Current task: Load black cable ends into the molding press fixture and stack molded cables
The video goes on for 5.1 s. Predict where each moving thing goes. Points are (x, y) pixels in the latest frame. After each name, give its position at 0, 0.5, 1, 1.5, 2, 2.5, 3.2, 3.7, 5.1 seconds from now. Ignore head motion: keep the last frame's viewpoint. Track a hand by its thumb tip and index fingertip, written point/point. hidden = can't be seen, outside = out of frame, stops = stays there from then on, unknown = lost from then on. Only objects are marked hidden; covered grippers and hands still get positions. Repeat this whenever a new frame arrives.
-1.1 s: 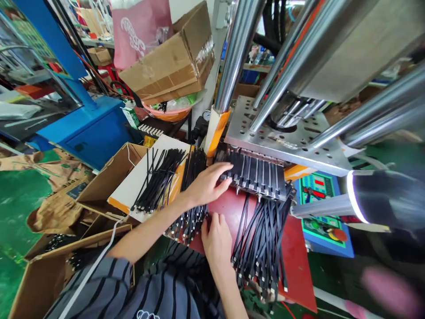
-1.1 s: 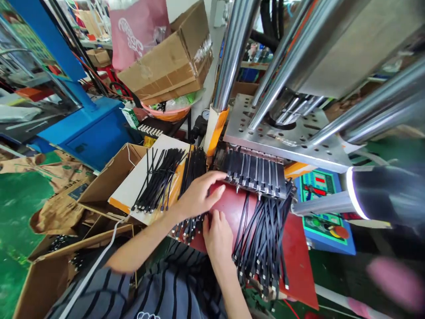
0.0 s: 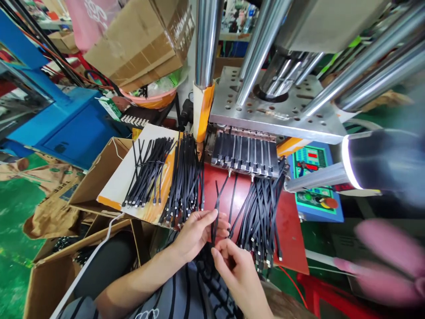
flat black cable: (215, 217) (231, 215) (222, 226) (223, 221) (239, 152) (239, 154) hidden hidden hidden
flat black cable: (216, 215) (236, 219) (242, 230) (230, 220) (244, 155) (244, 154) hidden hidden hidden
left hand: (220, 210)/(226, 217) (225, 228)/(227, 213) (239, 214)/(241, 219) (244, 202)/(242, 211) (237, 138)/(237, 143) (231, 168)/(238, 162) (246, 176)/(243, 154) (244, 135)/(241, 135) (215, 222)/(219, 234)
right hand: (216, 251)/(221, 264) (223, 224)/(225, 241) (241, 226)/(231, 219) (224, 215)/(228, 232) (249, 167)/(259, 181) (239, 143)/(241, 150) (252, 159)/(241, 150) (253, 128)/(246, 121) unknown

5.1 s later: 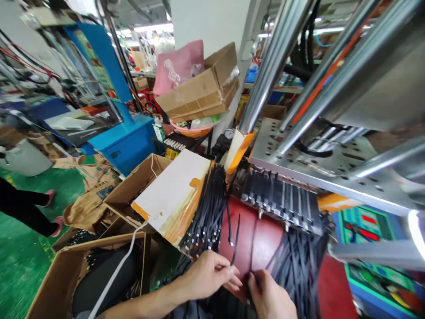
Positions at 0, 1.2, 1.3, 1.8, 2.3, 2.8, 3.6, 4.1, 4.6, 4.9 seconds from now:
flat black cable: (235, 248) (263, 277) (264, 277) (259, 273) (258, 252) (292, 199) hidden hidden hidden hidden
flat black cable: hidden (269, 279) (274, 282) (266, 273) (263, 254) (298, 206) hidden hidden hidden hidden
flat black cable: hidden (248, 223) (248, 223) (248, 223) (248, 223) (248, 223) (248, 223) (248, 223) (248, 223) (239, 220)
left hand: (241, 267)/(241, 285) (285, 266)/(275, 280) (283, 264)/(277, 278) (284, 264)/(278, 277) (292, 225)/(282, 236) (284, 186)/(283, 187) (286, 233)/(291, 213) (292, 206)/(291, 191) (283, 199)/(288, 190) (223, 274)/(227, 269)

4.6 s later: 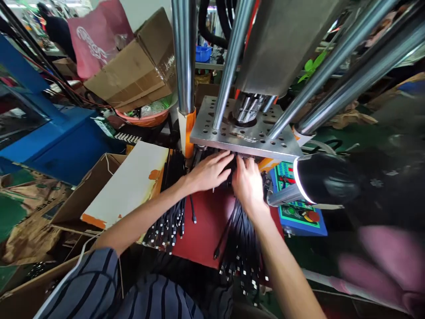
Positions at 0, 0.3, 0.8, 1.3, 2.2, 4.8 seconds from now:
flat black cable: (193, 206) (190, 198) (199, 213) (206, 249) (226, 257) hidden
flat black cable: (226, 230) (226, 230) (224, 224) (214, 244) (229, 251) hidden
left hand: (226, 169)/(230, 160) (178, 250)/(185, 243) (197, 234)/(199, 242) (210, 252)/(216, 262) (235, 240)/(234, 245) (249, 160)/(245, 158)
right hand: (234, 172)/(230, 166) (195, 221)/(195, 221) (218, 248)/(219, 253) (198, 311)/(200, 311) (222, 257)/(215, 253) unknown

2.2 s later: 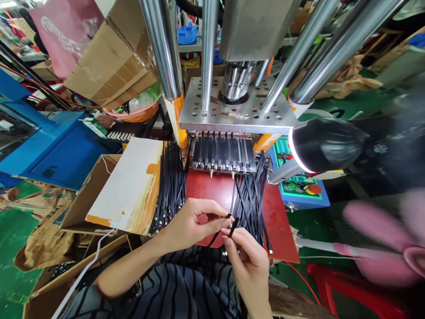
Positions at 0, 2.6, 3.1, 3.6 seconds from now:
left hand: (234, 220)/(235, 225) (245, 142)/(241, 140) (191, 273)/(198, 271) (176, 237)/(176, 248)

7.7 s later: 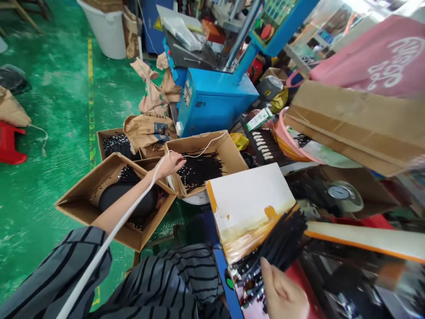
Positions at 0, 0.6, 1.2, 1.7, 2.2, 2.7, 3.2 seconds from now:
left hand: (185, 161)/(183, 163) (191, 167)/(190, 169) (204, 175)/(203, 170) (198, 166)/(197, 163) (209, 177)/(208, 172) (210, 171)/(215, 171) (210, 177)/(211, 177)
right hand: (263, 262)/(278, 301) (228, 189)/(236, 204) stops

